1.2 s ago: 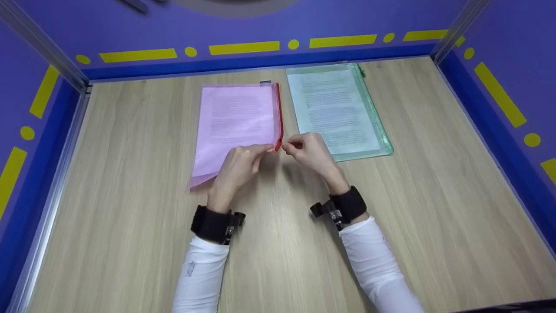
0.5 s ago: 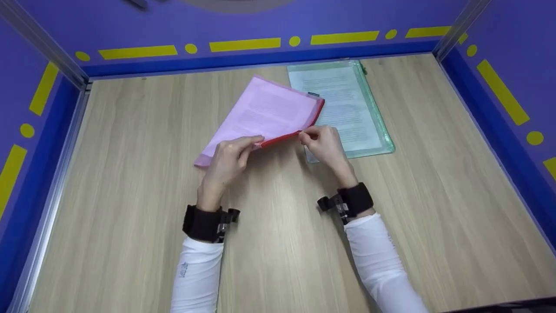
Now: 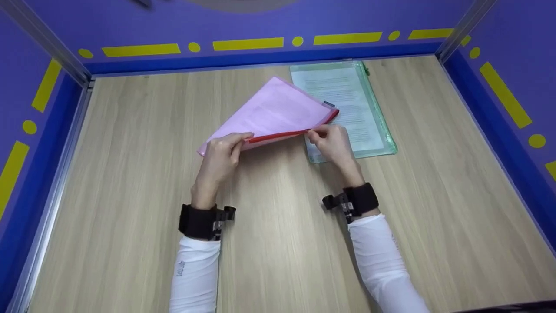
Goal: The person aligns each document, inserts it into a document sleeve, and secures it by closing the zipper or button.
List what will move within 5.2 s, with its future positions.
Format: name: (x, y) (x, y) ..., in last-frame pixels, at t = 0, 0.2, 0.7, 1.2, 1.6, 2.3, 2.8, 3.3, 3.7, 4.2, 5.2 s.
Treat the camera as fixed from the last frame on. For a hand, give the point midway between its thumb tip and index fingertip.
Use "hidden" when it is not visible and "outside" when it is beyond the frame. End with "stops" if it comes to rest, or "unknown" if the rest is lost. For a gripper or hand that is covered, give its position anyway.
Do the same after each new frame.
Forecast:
pink document sleeve with red zipper: (270, 117) (271, 117) (275, 116) (275, 115) (273, 116) (272, 117) (268, 116) (269, 114) (271, 115) (276, 120) (258, 128)
left hand: (253, 141) (250, 141) (243, 139) (234, 138) (228, 137) (223, 137) (216, 134) (229, 134) (249, 142) (280, 165) (248, 166)
right hand: (312, 138) (314, 138) (319, 138) (330, 134) (338, 133) (347, 132) (344, 130) (320, 128) (311, 131) (297, 141) (291, 141)

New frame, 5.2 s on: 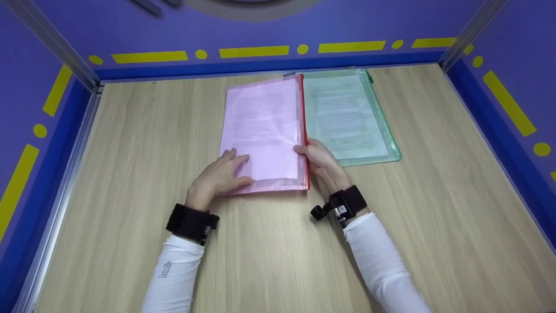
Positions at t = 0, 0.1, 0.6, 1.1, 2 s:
pink document sleeve with red zipper: (263, 134) (262, 138) (261, 139) (260, 139) (252, 126)
right hand: (296, 147) (295, 147) (294, 158) (288, 183) (283, 165)

